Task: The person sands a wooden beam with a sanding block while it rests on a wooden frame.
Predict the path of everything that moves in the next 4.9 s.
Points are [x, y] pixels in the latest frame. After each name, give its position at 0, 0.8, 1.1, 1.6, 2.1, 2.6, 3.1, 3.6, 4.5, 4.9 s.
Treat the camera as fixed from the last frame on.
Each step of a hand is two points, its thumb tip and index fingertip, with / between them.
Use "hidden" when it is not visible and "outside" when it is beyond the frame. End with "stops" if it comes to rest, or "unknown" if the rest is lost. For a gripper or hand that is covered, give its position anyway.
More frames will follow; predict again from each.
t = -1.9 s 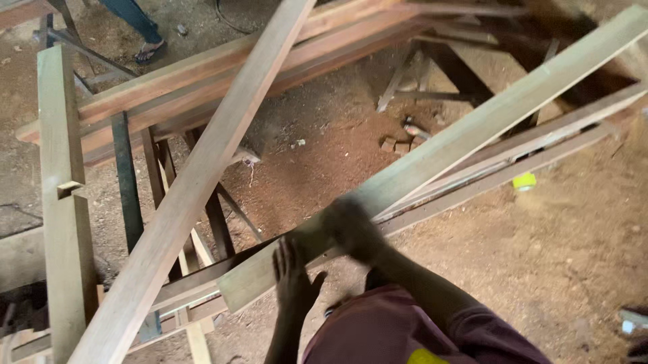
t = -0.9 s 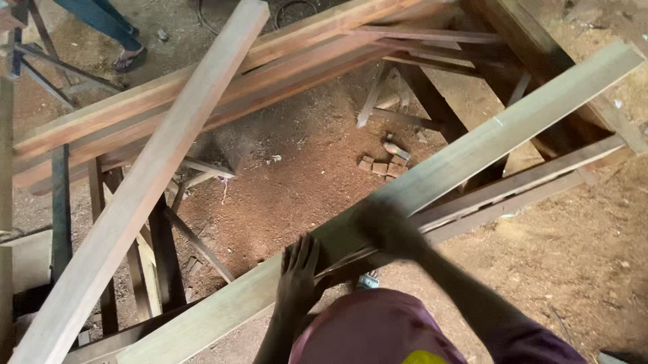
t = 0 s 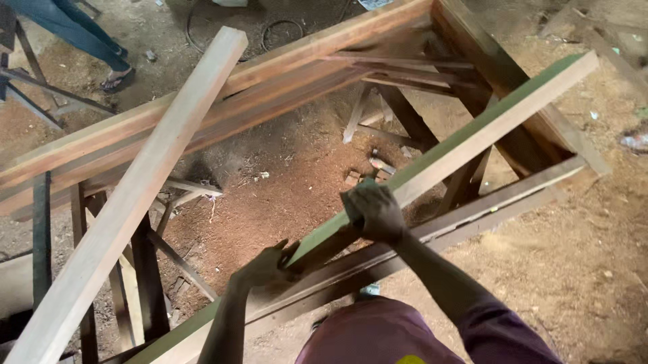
long pale planed wooden beam: [339, 233] [357, 211] [349, 214] [357, 212] [352, 216] [368, 209] [423, 165] [428, 161] [443, 149] [447, 144]
small sandpaper sanding block: [359, 197] [354, 204] [348, 202] [378, 177] [398, 174] [372, 205] [501, 103] [507, 102] [568, 55] [594, 37]
left hand: [302, 278]/[298, 243] [311, 256]/[297, 233] [314, 246]/[303, 227] [331, 249]/[310, 215] [342, 238]/[323, 212] [358, 242]/[332, 207] [446, 190]/[426, 155] [470, 164]/[458, 129] [490, 132]/[498, 102] [494, 129]/[495, 103]
right hand: [345, 216]/[349, 193] [338, 211]/[354, 202] [341, 226]/[354, 211] [364, 204]/[367, 176] [373, 198]/[379, 168] [400, 197]/[397, 183] [487, 127]/[481, 112] [509, 119]/[500, 99] [561, 72]/[565, 47] [566, 60]/[572, 33]

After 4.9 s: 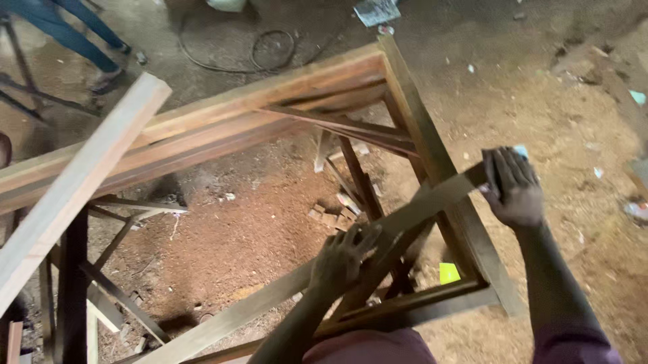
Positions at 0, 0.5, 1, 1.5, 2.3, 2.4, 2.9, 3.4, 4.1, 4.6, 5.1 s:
long pale planed wooden beam: [309, 273] [313, 272] [301, 279] [284, 286] [298, 254] [297, 253] [267, 258] [244, 274] [155, 325] [130, 337] [80, 363]
small sandpaper sanding block: [504, 165] [464, 174] [460, 173] [400, 208] [341, 219] [311, 232] [253, 259] [199, 287] outside outside outside
left hand: [371, 258]/[377, 226] [384, 244]/[391, 212] [426, 229]/[422, 189] [338, 273]/[334, 237] [364, 245]/[355, 214] [330, 257]/[327, 229] [270, 277]/[257, 253] [210, 307]/[203, 288] outside outside outside
right hand: [472, 184]/[481, 153] [442, 204]/[437, 177] [465, 219]/[458, 169] [404, 238]/[381, 210] [369, 194]/[371, 191] [363, 198]/[366, 190] [319, 204]/[327, 196] [269, 237]/[283, 224] [140, 322]/[152, 309] [95, 346]/[107, 337] outside

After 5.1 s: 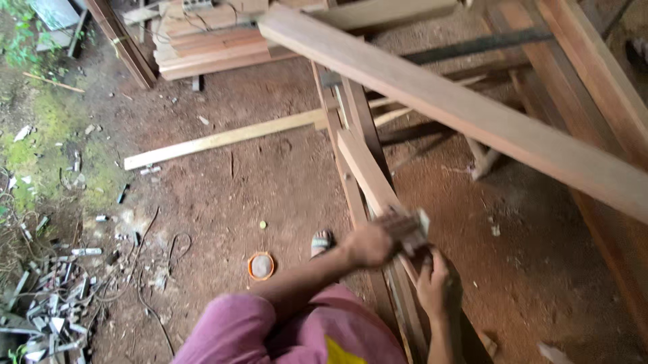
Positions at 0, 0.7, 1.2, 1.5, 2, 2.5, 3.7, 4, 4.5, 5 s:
long pale planed wooden beam: [446, 298] [427, 274] [427, 282] [430, 294] [427, 291] [414, 282] [438, 361] outside outside outside
small sandpaper sanding block: [415, 230] [377, 159] [374, 151] [374, 160] [389, 206] [388, 208] [425, 297] outside outside outside
left hand: [391, 228]/[412, 209] [365, 171]/[380, 159] [361, 184]/[382, 162] [376, 192]/[389, 164] [364, 211]/[394, 180] [366, 238]/[392, 219] [372, 228]/[388, 219] [377, 245]/[394, 233] [420, 306]/[433, 294] outside
right hand: [427, 257]/[429, 242] [399, 221]/[415, 219] [397, 222]/[414, 223] [399, 226]/[413, 217] [395, 226]/[412, 218] [381, 199]/[411, 183] [405, 265]/[422, 268] [465, 360]/outside outside outside

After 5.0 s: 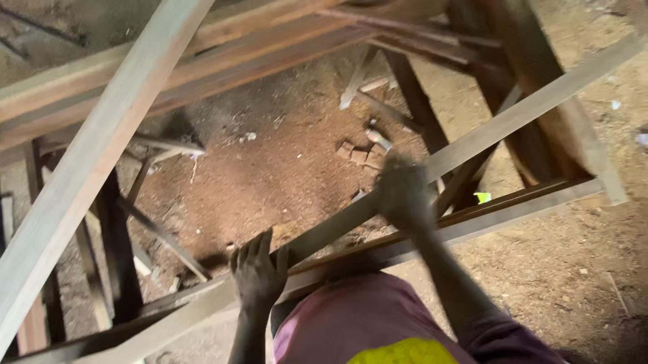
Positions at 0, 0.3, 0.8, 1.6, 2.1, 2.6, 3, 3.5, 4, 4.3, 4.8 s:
long pale planed wooden beam: [359, 212] [354, 219] [370, 206] [434, 168] [449, 163] [478, 143] [430, 169] [400, 188] [384, 190] [392, 175] [385, 173]
small sandpaper sanding block: [400, 177] [386, 188] [453, 150] [577, 68] [562, 83] [634, 39] [463, 136] [439, 146] [445, 132] [433, 129] [487, 100]
left hand: [283, 246]/[270, 229] [277, 239]/[273, 221] [299, 228]/[287, 212] [458, 158]/[433, 135] [470, 153]/[488, 117] [533, 129]/[541, 86] [407, 198]/[382, 169] [355, 221]/[321, 219] [371, 194]/[339, 209] [369, 179]/[343, 187] [386, 169]/[350, 148]
right hand: [380, 181]/[388, 164] [357, 200]/[362, 176] [424, 155]/[435, 134] [544, 93]/[556, 76] [557, 103]/[566, 87] [589, 74]/[603, 62] [444, 177]/[445, 135] [419, 181]/[429, 157] [418, 147]/[435, 135] [410, 150]/[412, 128] [445, 107]/[460, 74]

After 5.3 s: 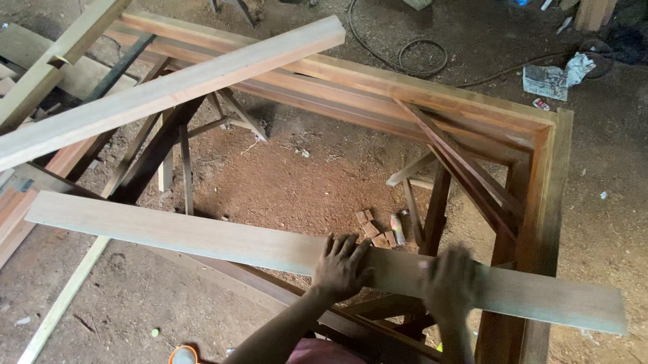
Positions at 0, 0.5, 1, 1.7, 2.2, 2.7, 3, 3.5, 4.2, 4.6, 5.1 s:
long pale planed wooden beam: [329, 258] [330, 259] [347, 261] [351, 264] [353, 276] [358, 282] [364, 281] [361, 277] [363, 259] [338, 245] [366, 253]
small sandpaper sanding block: [449, 273] [427, 273] [498, 282] [496, 285] [589, 317] [584, 314] [588, 310] [513, 304] [462, 269] [413, 254] [367, 247]
left hand: [374, 268]/[366, 237] [372, 270]/[365, 235] [416, 273]/[402, 235] [460, 284]/[437, 246] [452, 294]/[436, 256] [478, 320]/[474, 276] [477, 325]/[477, 277] [486, 335]/[471, 274] [480, 311]/[464, 261] [440, 291]/[412, 252] [397, 287]/[365, 246]
right hand: [418, 261]/[440, 244] [415, 284]/[435, 255] [461, 288]/[475, 257] [488, 291]/[501, 272] [538, 311]/[565, 296] [546, 313]/[574, 293] [544, 313]/[570, 289] [524, 300]/[532, 272] [550, 274]/[564, 257] [499, 257]/[509, 245] [437, 262]/[451, 236]

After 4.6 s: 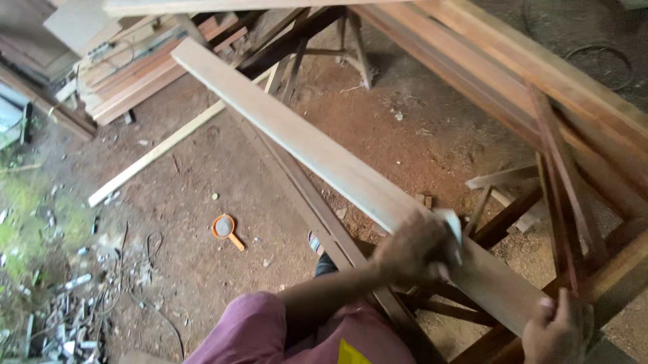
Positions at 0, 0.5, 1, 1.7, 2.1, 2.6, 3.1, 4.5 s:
long pale planed wooden beam: [380, 197] [400, 213] [394, 209] [370, 189] [341, 162] [335, 164] [335, 159] [269, 116]
small sandpaper sanding block: [446, 233] [403, 203] [409, 223] [326, 152] [307, 130] [294, 135] [287, 122] [197, 55]
left hand: [451, 276]/[446, 233] [411, 252]/[402, 202] [399, 251]/[398, 207] [357, 179]/[350, 161] [331, 159]/[321, 130] [299, 159]/[304, 119] [290, 141]/[294, 114] [213, 72]/[209, 53]
right hand: [543, 293]/[565, 291] [467, 257]/[499, 243] [484, 257]/[501, 251] [440, 219]/[454, 217] [365, 167]/[379, 163] [347, 146]/[356, 161] [331, 142]/[342, 148] [245, 95]/[264, 86]

